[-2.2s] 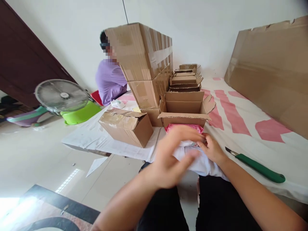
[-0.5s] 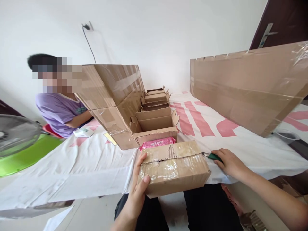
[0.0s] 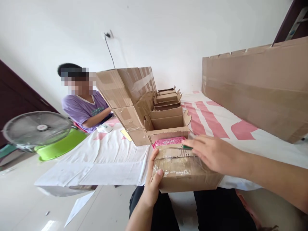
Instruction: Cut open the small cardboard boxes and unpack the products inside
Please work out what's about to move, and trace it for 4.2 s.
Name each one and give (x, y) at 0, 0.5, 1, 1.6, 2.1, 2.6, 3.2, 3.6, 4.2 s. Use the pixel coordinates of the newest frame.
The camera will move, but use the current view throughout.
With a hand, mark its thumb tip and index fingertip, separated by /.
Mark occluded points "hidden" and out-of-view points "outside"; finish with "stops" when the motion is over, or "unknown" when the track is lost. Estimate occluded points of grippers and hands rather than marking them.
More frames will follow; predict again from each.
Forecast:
small taped cardboard box: (185, 170) (179, 171) (186, 168) (178, 171) (186, 169) (187, 170) stops
green utility knife: (188, 148) (187, 157) (224, 150) (178, 158) (217, 151) (235, 160) hidden hidden hidden
right hand: (197, 149)/(183, 143) (196, 162)/(179, 156) (236, 153)/(218, 148) (187, 162)/(174, 156) (223, 154)/(212, 146) (232, 157)/(224, 155) (179, 152)/(172, 147) (169, 151)/(171, 152) (172, 145)/(172, 147)

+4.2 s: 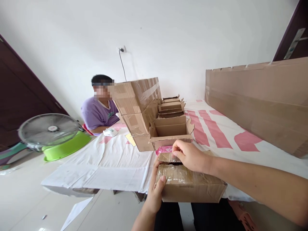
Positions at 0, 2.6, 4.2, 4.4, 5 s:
right hand: (175, 152)/(175, 154) (252, 192)/(246, 190) (219, 201)/(213, 190) (208, 216)/(198, 184) (216, 184)/(211, 175)

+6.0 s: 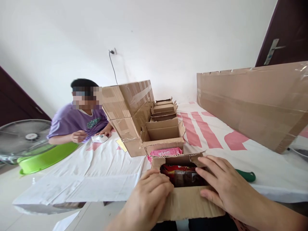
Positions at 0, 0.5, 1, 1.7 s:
left hand: (165, 192)/(176, 189) (165, 192)/(154, 182) (162, 208)/(164, 168) (169, 184)/(171, 169)
right hand: (197, 189)/(196, 171) (200, 185)/(200, 158) (189, 180)/(193, 156) (206, 163)/(197, 169)

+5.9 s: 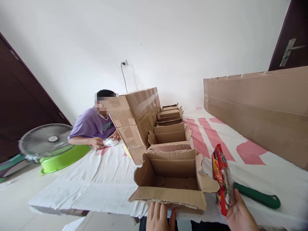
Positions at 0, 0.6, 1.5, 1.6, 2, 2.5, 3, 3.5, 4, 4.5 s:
small taped cardboard box: (171, 180) (172, 172) (173, 164) (172, 163) (173, 163) (172, 160) stops
red food packet: (223, 179) (221, 180) (220, 178) (219, 177) (238, 194) (184, 198) (180, 190) (185, 196) (180, 194) (180, 210)
left hand: (171, 206)/(170, 207) (172, 192)/(172, 194) (171, 183)/(172, 184) (171, 184)/(172, 185) (172, 185)/(172, 185) (166, 203)/(170, 180) (163, 191)/(160, 191) (164, 194)/(166, 187) (159, 192)/(159, 186) (152, 188)/(157, 183)
right hand: (234, 187)/(226, 182) (234, 187)/(225, 182) (232, 187)/(223, 181) (232, 186)/(223, 180) (250, 208)/(236, 192) (204, 216)/(207, 217) (194, 187)/(194, 178) (198, 186)/(194, 181) (195, 214)/(191, 186) (195, 218)/(190, 211)

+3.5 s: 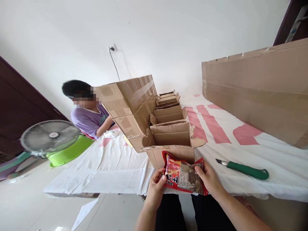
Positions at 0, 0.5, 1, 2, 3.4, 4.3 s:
red food packet: (184, 175) (180, 174) (179, 187) (185, 185) (171, 170) (171, 170)
left hand: (164, 175)/(166, 169) (160, 174)/(160, 169) (153, 171)/(158, 167) (163, 181)/(165, 172) (161, 172)/(157, 165) (160, 172)/(157, 165)
right hand: (196, 166)/(192, 163) (193, 189)/(189, 167) (193, 192)/(188, 187) (198, 185)/(201, 164) (189, 179)/(179, 168) (188, 176)/(188, 177)

